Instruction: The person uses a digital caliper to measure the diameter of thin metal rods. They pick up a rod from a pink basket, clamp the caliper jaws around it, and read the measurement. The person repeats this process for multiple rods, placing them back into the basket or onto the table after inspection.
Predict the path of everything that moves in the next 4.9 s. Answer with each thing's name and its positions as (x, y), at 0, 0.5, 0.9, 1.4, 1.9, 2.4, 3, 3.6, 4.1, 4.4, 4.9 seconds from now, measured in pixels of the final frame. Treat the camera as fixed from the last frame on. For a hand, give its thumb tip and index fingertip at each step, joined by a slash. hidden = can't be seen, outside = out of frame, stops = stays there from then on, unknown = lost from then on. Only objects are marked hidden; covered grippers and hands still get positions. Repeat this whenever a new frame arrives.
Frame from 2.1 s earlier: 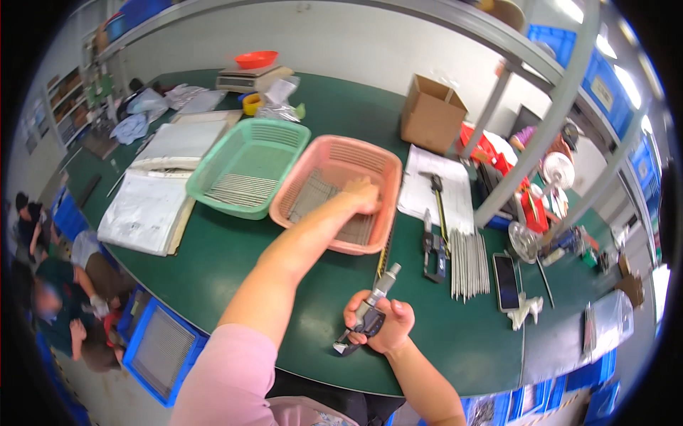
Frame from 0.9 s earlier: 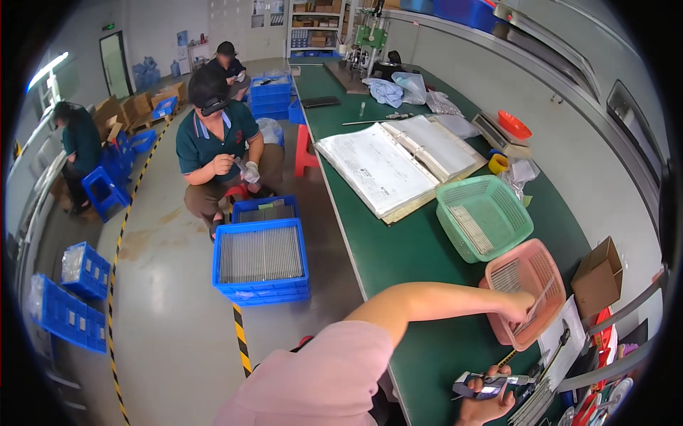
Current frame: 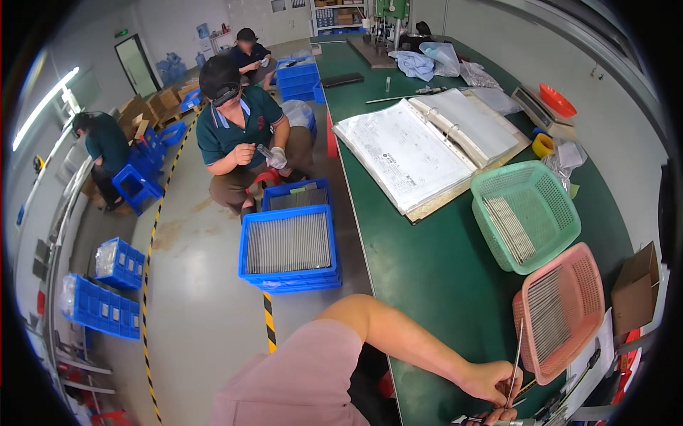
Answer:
grey digital micrometer: (482, 423) outside (509, 424) (512, 423) (509, 420) stops
thin metal rod: (515, 362) (505, 359) (499, 368) (500, 370) (499, 369) (497, 368) (495, 370) stops
left hand: (505, 403)/(513, 394) (498, 398)/(502, 392) (485, 403)/(491, 397) (483, 405)/(491, 398) (482, 403)/(491, 396) (481, 402)/(489, 393) (475, 406)/(484, 397) (477, 405)/(485, 397) (480, 403)/(483, 396) (480, 404)/(485, 395) (474, 407)/(485, 398)
right hand: outside/(507, 416) outside/(526, 418) (537, 423)/(518, 409) (539, 423)/(515, 408) (538, 421)/(514, 405) stops

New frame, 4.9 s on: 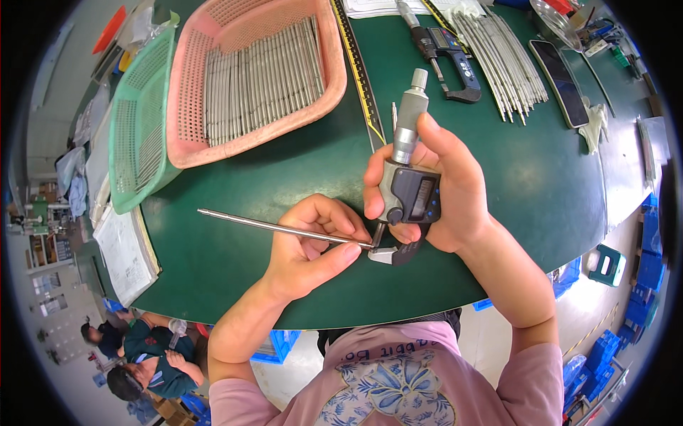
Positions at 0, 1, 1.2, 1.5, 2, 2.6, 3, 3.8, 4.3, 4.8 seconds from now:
grey digital micrometer: (409, 191) (407, 186) (408, 186) (407, 188) (408, 190) (405, 190) (406, 192) (413, 185) (429, 171) (384, 200)
thin metal rod: (286, 229) (285, 223) (287, 221) (285, 228) (287, 231) (287, 231) (287, 239) (239, 243) (350, 198) (261, 221)
left hand: (354, 251)/(344, 228) (354, 240)/(342, 226) (353, 236)/(342, 226) (354, 244)/(342, 226) (355, 249)/(346, 229) (353, 243)/(343, 229) (355, 253)/(345, 229) (329, 243)/(339, 226) (326, 242)/(324, 232) (318, 223)/(322, 193)
right hand: (430, 112)/(372, 178) (436, 106)/(373, 173) (436, 106)/(373, 172) (429, 110)/(371, 173) (429, 112)/(372, 177) (430, 109)/(369, 177) (426, 112)/(370, 181) (432, 117)/(378, 174) (415, 150)/(404, 146) (365, 191)/(361, 199)

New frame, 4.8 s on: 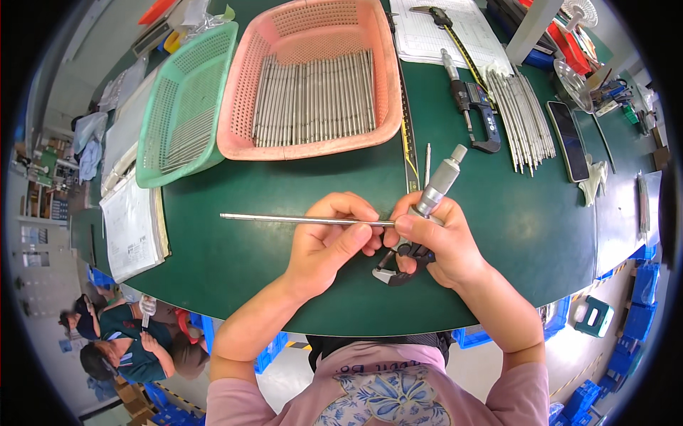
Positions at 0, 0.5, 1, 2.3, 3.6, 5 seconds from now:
grey digital micrometer: (418, 222) (448, 209) (443, 213) (436, 218) stops
thin metal rod: (309, 220) (323, 220) (329, 224) (326, 236) stops
left hand: (363, 231)/(369, 207) (372, 237)/(376, 233) (376, 246)/(382, 239) (379, 264)/(376, 246) stops
right hand: (406, 211)/(398, 218) (484, 153)/(424, 190) (473, 155)/(418, 198) (466, 158)/(410, 206) stops

